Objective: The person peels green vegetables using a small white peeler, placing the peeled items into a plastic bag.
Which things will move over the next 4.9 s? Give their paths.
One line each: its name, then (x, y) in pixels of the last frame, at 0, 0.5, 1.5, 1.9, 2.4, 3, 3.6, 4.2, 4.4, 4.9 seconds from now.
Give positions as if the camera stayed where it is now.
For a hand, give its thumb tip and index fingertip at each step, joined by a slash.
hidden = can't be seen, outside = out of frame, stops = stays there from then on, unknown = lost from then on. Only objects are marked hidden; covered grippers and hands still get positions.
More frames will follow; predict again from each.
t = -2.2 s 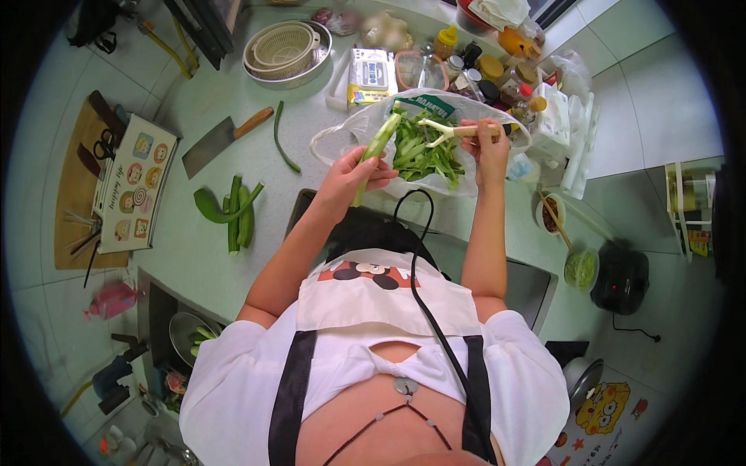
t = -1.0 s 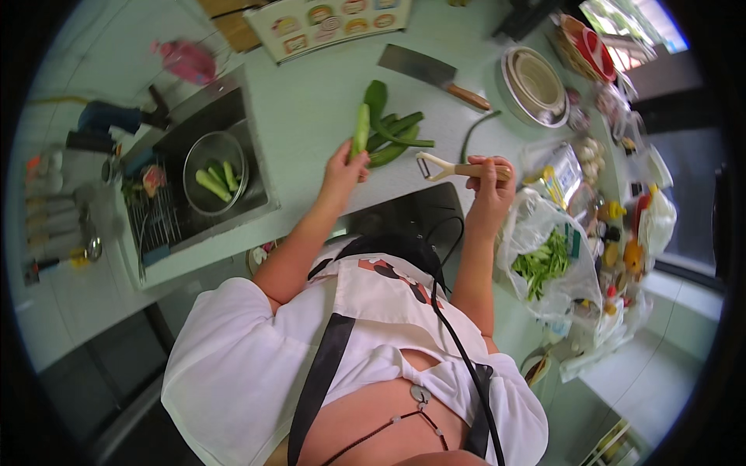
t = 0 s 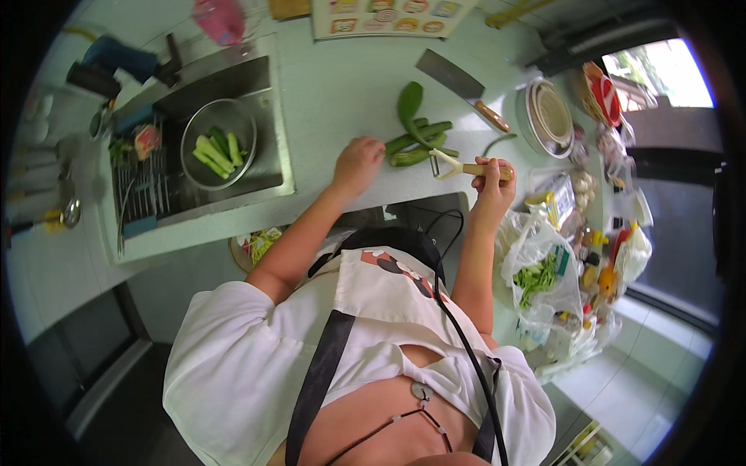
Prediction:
white peeler with wooden handle: (465, 168) (518, 215) (554, 316) (555, 303) (555, 297) (557, 289) (552, 276) (564, 289) (561, 284) (558, 277)
thick curved green gourd: (416, 154) (421, 151) (537, 271) (531, 267) (530, 273) (526, 271) (528, 265) (535, 258) (536, 261) (528, 264)
left hand: (380, 157)/(379, 148) (413, 157)/(414, 144) (538, 255)/(539, 270) (533, 251)/(533, 268) (532, 254)/(531, 272) (527, 257)/(530, 271) (528, 251)/(527, 265) (534, 246)/(535, 258) (536, 247)/(536, 258) (531, 250)/(529, 260)
right hand: (494, 160)/(492, 163) (546, 220)/(545, 219) (566, 334)/(562, 332) (581, 310)/(577, 307) (584, 294)/(579, 291) (584, 287)/(578, 284) (575, 278)/(569, 278) (591, 292)/(587, 288) (590, 280)/(583, 277) (582, 276)/(577, 276)

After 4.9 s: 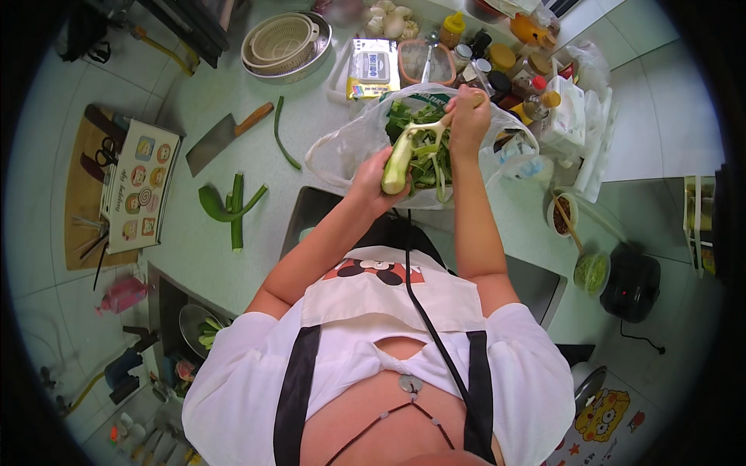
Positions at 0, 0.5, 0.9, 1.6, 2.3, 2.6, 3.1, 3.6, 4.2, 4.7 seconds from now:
white peeler with wooden handle: (444, 122) (444, 130) (427, 145) (452, 108) (459, 110) (447, 127) (429, 138) (452, 111) (459, 116) (442, 117)
thick curved green gourd: (399, 161) (397, 147) (402, 146) (398, 154) (400, 164) (398, 148) (403, 147) (400, 152) (403, 150) (401, 169)
left hand: (388, 146)/(403, 151) (383, 136)/(404, 142) (390, 137)/(411, 136) (387, 143)/(404, 148) (391, 150)/(405, 158) (387, 136)/(404, 142) (393, 134)/(410, 141) (391, 141)/(407, 148) (393, 136)/(408, 143) (403, 143)/(416, 142)
right hand: (463, 86)/(462, 93) (472, 92)/(469, 97) (445, 97)/(443, 105) (477, 78)/(477, 84) (484, 80)/(482, 85) (474, 86)/(470, 90) (450, 90)/(448, 96) (476, 77)/(475, 82) (486, 83)/(482, 88) (461, 75)/(459, 81)

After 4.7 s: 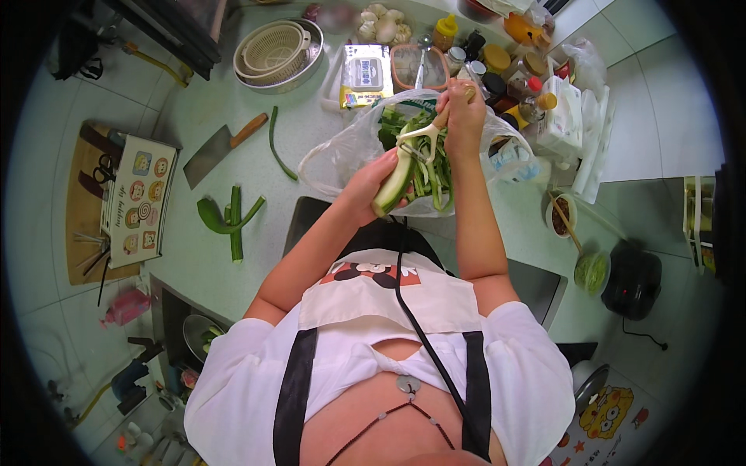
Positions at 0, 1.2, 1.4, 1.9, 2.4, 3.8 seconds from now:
white peeler with wooden handle: (436, 126) (425, 147) (427, 136) (430, 145) (455, 123) (433, 136)
thick curved green gourd: (396, 179) (397, 153) (392, 154) (397, 155) (400, 156) (403, 163)
left hand: (397, 154)/(410, 151) (384, 134)/(406, 141) (382, 135)/(402, 144) (385, 135)/(406, 138) (388, 136)/(406, 144) (394, 142)/(413, 154)
right hand: (454, 82)/(452, 88) (444, 96)/(442, 101) (449, 89)/(447, 94) (447, 92)/(445, 98) (487, 88)/(483, 94) (450, 89)/(446, 94)

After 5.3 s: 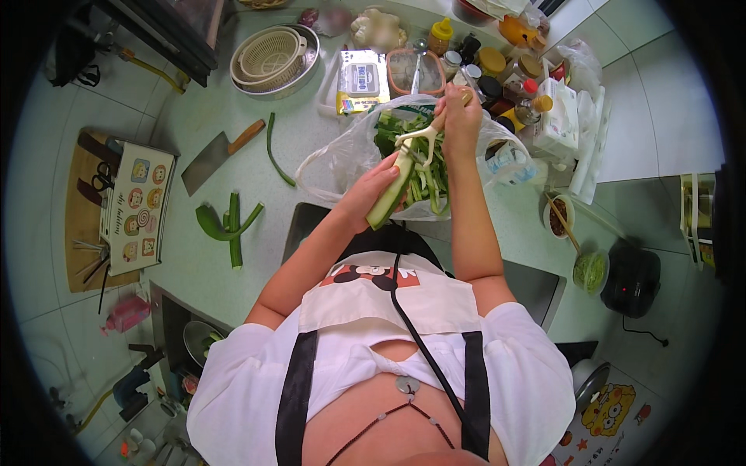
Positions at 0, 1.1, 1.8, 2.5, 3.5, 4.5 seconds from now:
white peeler with wooden handle: (435, 128) (451, 128) (423, 158) (427, 146) (447, 128) (452, 126)
thick curved green gourd: (392, 190) (391, 164) (396, 161) (394, 165) (392, 167) (399, 171)
left hand: (398, 169)/(406, 154) (378, 142)/(401, 152) (384, 138)/(402, 142) (388, 140)/(402, 144) (388, 145)/(403, 155) (388, 147)/(409, 157)
right hand: (452, 85)/(450, 91) (470, 98)/(474, 102) (442, 106)/(442, 112) (447, 100)/(442, 105) (472, 94)/(470, 99) (474, 89)/(475, 93)

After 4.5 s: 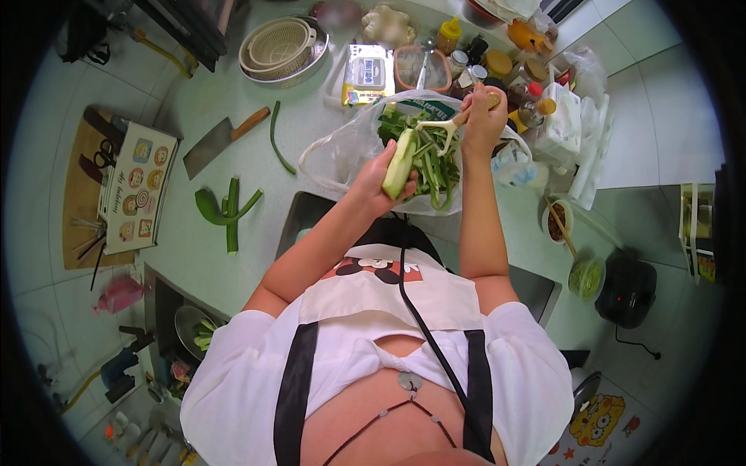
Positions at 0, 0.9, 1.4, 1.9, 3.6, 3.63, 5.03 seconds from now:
white peeler with wooden handle: (455, 121) (454, 116) (441, 154) (426, 156) (423, 151) (423, 151) (465, 122)
right hand: (478, 86)/(479, 91) (478, 83)/(480, 90) (463, 105)/(464, 111) (444, 103)/(445, 109) (442, 100)/(444, 104) (442, 100)/(444, 104) (491, 89)/(491, 95)

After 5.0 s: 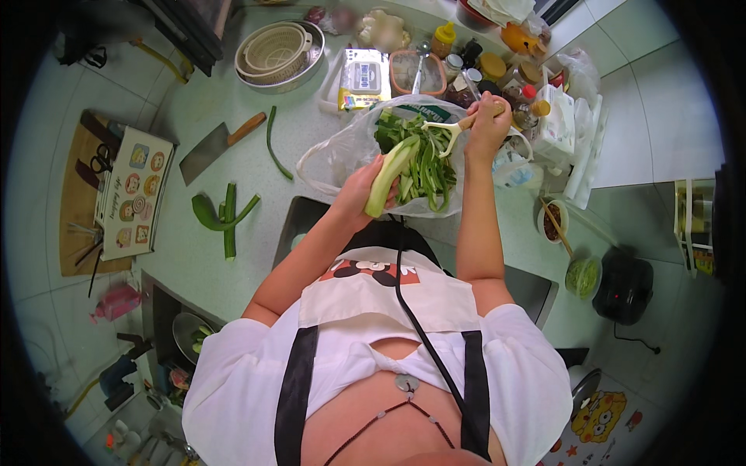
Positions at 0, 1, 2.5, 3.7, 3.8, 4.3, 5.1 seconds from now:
white peeler with wooden handle: (460, 126) (447, 134) (424, 135) (246, 254) (258, 244) (327, 223) (396, 159)
thick curved green gourd: (388, 175) (388, 170) (349, 173) (196, 327) stops
small green gourd end piece: (221, 211) (221, 211) (221, 211) (221, 211) (221, 211) (236, 198) (278, 166)
left hand: (381, 156)/(398, 164) (391, 174)/(394, 158) (335, 199)/(332, 182) (205, 286)/(200, 282) (212, 265)/(207, 261) (228, 200)/(231, 197) (284, 180)/(275, 157)
right hand: (486, 93)/(486, 98) (468, 107)/(475, 110) (451, 97)/(453, 99) (233, 225)/(238, 222) (248, 215)/(254, 212) (338, 191)/(346, 187) (424, 160)/(434, 145)

